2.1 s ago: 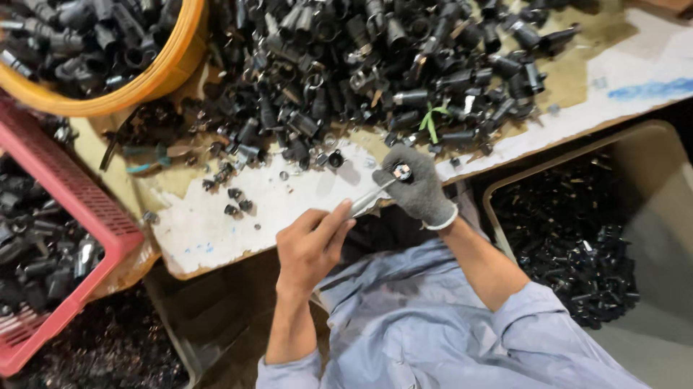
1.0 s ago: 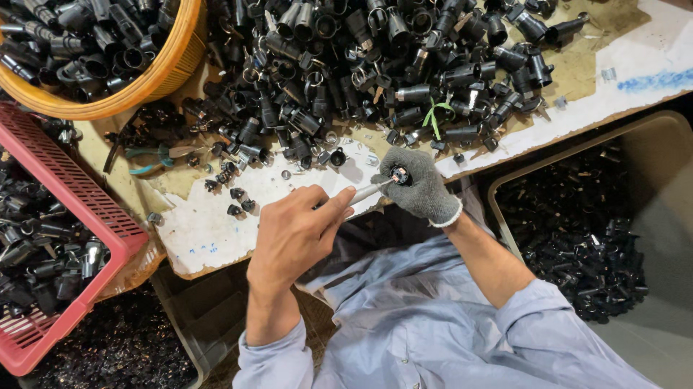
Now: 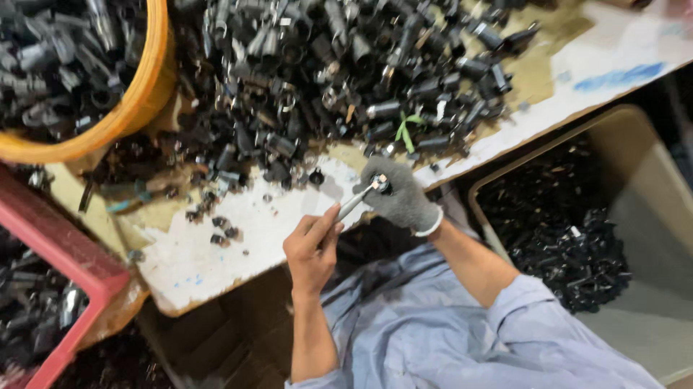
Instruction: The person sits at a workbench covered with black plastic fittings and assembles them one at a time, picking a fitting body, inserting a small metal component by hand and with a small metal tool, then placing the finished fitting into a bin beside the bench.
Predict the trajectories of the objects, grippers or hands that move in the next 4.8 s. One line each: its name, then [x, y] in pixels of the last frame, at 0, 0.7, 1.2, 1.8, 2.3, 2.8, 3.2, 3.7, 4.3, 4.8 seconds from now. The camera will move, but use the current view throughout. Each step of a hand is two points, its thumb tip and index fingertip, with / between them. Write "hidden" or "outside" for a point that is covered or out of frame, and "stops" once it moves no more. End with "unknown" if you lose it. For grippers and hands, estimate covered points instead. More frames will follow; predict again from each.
slim metal pick tool: [351, 204] [276, 208] [223, 216] [257, 210] [273, 214] [266, 209] [256, 213] [279, 197] [292, 196] [297, 197]
black plastic fitting body: [381, 184] [351, 177] [337, 173] [336, 166] [348, 150] [319, 164] [315, 157] [315, 159] [320, 168] [318, 175]
left hand: [340, 225]/[335, 207] [277, 219]/[276, 205] [216, 227]/[224, 206] [258, 225]/[254, 208] [275, 222]/[267, 206] [267, 227]/[263, 211] [257, 229]/[250, 211] [279, 224]/[267, 202] [292, 224]/[286, 206] [300, 217]/[293, 204]
right hand: [365, 192]/[367, 183] [325, 180]/[338, 174] [311, 174]/[324, 168] [310, 163]/[319, 159] [364, 117]/[348, 133] [296, 175]/[304, 147] [296, 157]/[303, 148] [304, 162]/[302, 150] [299, 170]/[307, 160] [298, 178]/[305, 165]

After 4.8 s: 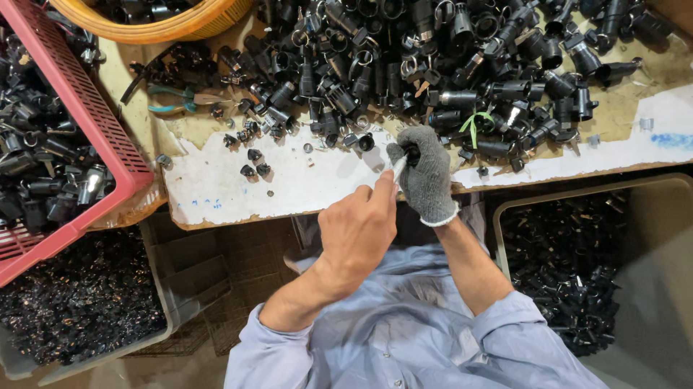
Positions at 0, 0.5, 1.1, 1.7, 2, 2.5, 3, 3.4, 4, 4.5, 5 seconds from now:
slim metal pick tool: [397, 169] [392, 164] [365, 150] [391, 162] [393, 168] [391, 174] [389, 183] [393, 177] [320, 199] [327, 153] [353, 151]
black plastic fitting body: [412, 153] [400, 157] [382, 152] [397, 150] [412, 148] [410, 152] [410, 160] [403, 163] [408, 161] [478, 185] [469, 165]
small metal lock cylinder: hidden hidden hidden hidden hidden hidden hidden hidden hidden [415, 157] [349, 146]
left hand: [394, 189]/[389, 174] [386, 186]/[380, 180] [366, 150]/[365, 147] [390, 184]/[385, 168] [394, 191]/[389, 171] [390, 193]/[385, 176] [387, 209]/[381, 190] [386, 199]/[382, 176] [321, 195]/[323, 188] [323, 168]/[315, 153] [350, 164]/[342, 152]
right hand: [388, 149]/[404, 139] [391, 147]/[397, 143] [373, 143]/[381, 139] [389, 150]/[393, 135] [425, 130]/[412, 131] [399, 147]/[411, 129] [382, 173]/[402, 143] [388, 165]/[395, 152] [381, 154]/[399, 143] [451, 170]/[460, 164] [453, 155]/[459, 150]

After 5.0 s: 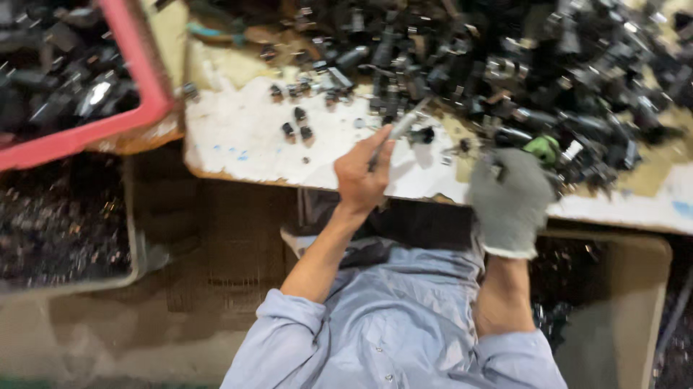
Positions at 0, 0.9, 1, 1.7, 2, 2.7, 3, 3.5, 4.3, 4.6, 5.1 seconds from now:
slim metal pick tool: [398, 129] hidden hidden [393, 128] [372, 129] [352, 132] [337, 128] [314, 120] [319, 120] [325, 122] [337, 120]
black plastic fitting body: [499, 171] [328, 74] [330, 69] [461, 160] [451, 156] [390, 100] hidden hidden hidden hidden hidden
black plastic fitting body: [424, 135] [424, 135] [424, 135] [424, 135] [424, 135] [424, 135] [424, 135] [424, 135] [396, 159] [433, 156] [426, 149]
small metal lock cylinder: [406, 123] [290, 69] [289, 65] [224, 73] stops
left hand: [391, 140]/[388, 126] [401, 155]/[393, 149] [403, 155]/[395, 148] [390, 146]/[380, 128] [368, 145]/[360, 126] [357, 134]/[353, 115] [335, 138]/[339, 112] [315, 136]/[307, 113] [322, 137]/[311, 108] [326, 139]/[317, 111] [336, 136]/[330, 113]
right hand: [488, 158]/[494, 155] [305, 76]/[314, 66] [306, 70]/[310, 57] [440, 151]/[456, 132] [430, 154]/[446, 133] [357, 95]/[364, 70] [280, 75]/outside [398, 157]/[408, 146] [377, 154]/[409, 149] [411, 148]/[436, 138] [464, 143]/[434, 132]

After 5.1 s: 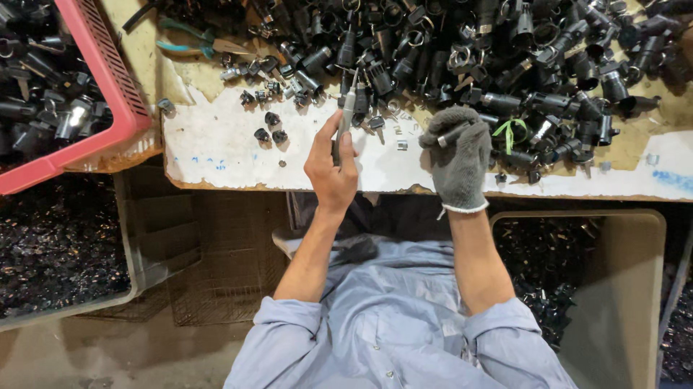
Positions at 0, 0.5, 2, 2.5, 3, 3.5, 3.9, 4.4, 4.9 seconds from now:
slim metal pick tool: [345, 119] [385, 170] [408, 161] [431, 171] [437, 179] [437, 176] [432, 175] [404, 163] [338, 147]
black plastic fitting body: [446, 137] [450, 140] [432, 148] [448, 159] [454, 161] [452, 158] [447, 156] [454, 141] [434, 138]
left hand: [346, 135]/[338, 113] [383, 176]/[383, 162] [397, 174]/[405, 156] [419, 188]/[423, 171] [431, 197]/[430, 178] [432, 196]/[429, 176] [427, 193]/[425, 174] [403, 171]/[400, 150] [338, 160]/[333, 139]
right hand: [480, 129]/[446, 122] [476, 123]/[454, 121] [445, 130]/[426, 145] [486, 134]/[441, 152] [491, 133]/[454, 145] [489, 126]/[462, 139] [470, 126]/[449, 137] [485, 119]/[454, 124] [417, 141]/[434, 115]

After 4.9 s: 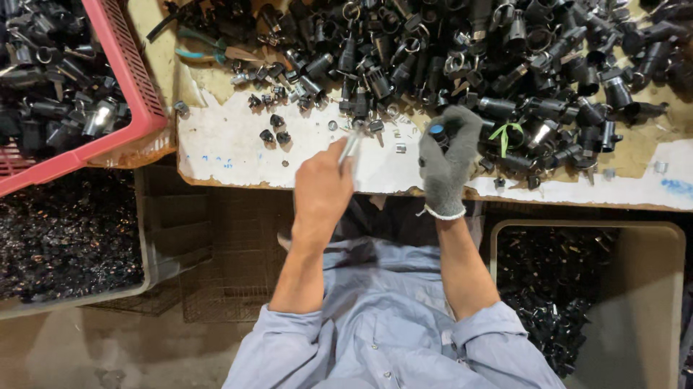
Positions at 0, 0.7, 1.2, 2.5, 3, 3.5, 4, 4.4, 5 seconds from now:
slim metal pick tool: [350, 147] [336, 152] [350, 134] [405, 171] [432, 158] [436, 158] [435, 158] [431, 158] [419, 153]
black plastic fitting body: [439, 134] [435, 138] [437, 137] [451, 142] [448, 142] [448, 144] [444, 144] [442, 142] [432, 148]
left hand: [349, 160]/[345, 140] [338, 165]/[329, 144] [355, 145]/[346, 122] [401, 186]/[400, 165] [427, 174]/[425, 157] [429, 177]/[429, 158] [428, 168]/[437, 151] [428, 172]/[430, 149] [427, 165]/[425, 161]
right hand: [426, 142]/[443, 116] [421, 139]/[438, 123] [423, 138]/[441, 126] [430, 147]/[442, 129] [426, 144]/[444, 128] [428, 149]/[447, 133] [432, 143]/[443, 129] [432, 136]/[442, 130] [419, 145]/[434, 134]

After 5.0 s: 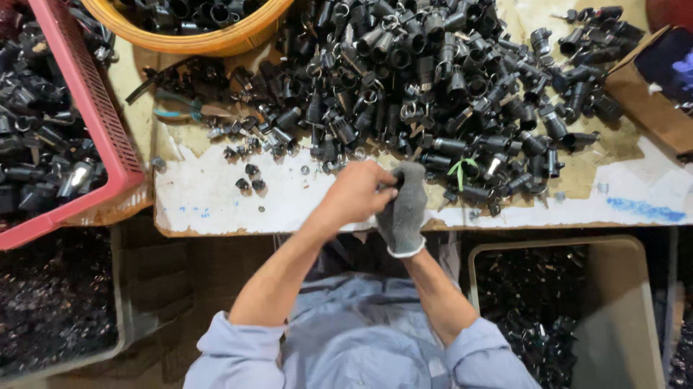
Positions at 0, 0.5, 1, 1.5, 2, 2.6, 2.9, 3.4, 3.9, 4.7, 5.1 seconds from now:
slim metal pick tool: [386, 186] [353, 193] [328, 172] [336, 172] [331, 176] [344, 166] [348, 164] [346, 171] [338, 161] [316, 177] [306, 185]
black plastic fitting body: [397, 180] [387, 177] [447, 208] hidden hidden hidden hidden hidden hidden hidden hidden
black plastic fitting body: hidden hidden hidden hidden hidden hidden hidden hidden hidden [400, 192] [382, 202]
left hand: [394, 197]/[392, 193] [353, 203]/[356, 182] [330, 184]/[322, 164] [338, 182]/[331, 164] [333, 187]/[327, 167] [346, 174]/[339, 156] [352, 171]/[343, 153] [350, 180]/[342, 163] [341, 172]/[332, 154] [319, 189]/[314, 170] [309, 195]/[303, 176]
right hand: [385, 178]/[397, 168] [374, 180]/[387, 158] [425, 213]/[447, 189] [419, 193]/[436, 185] [609, 111]/[569, 122] [383, 209]/[360, 190] [401, 26]/outside [433, 151]/[439, 138] [380, 131]/[372, 113] [382, 176]/[391, 183] [363, 187]/[374, 193]

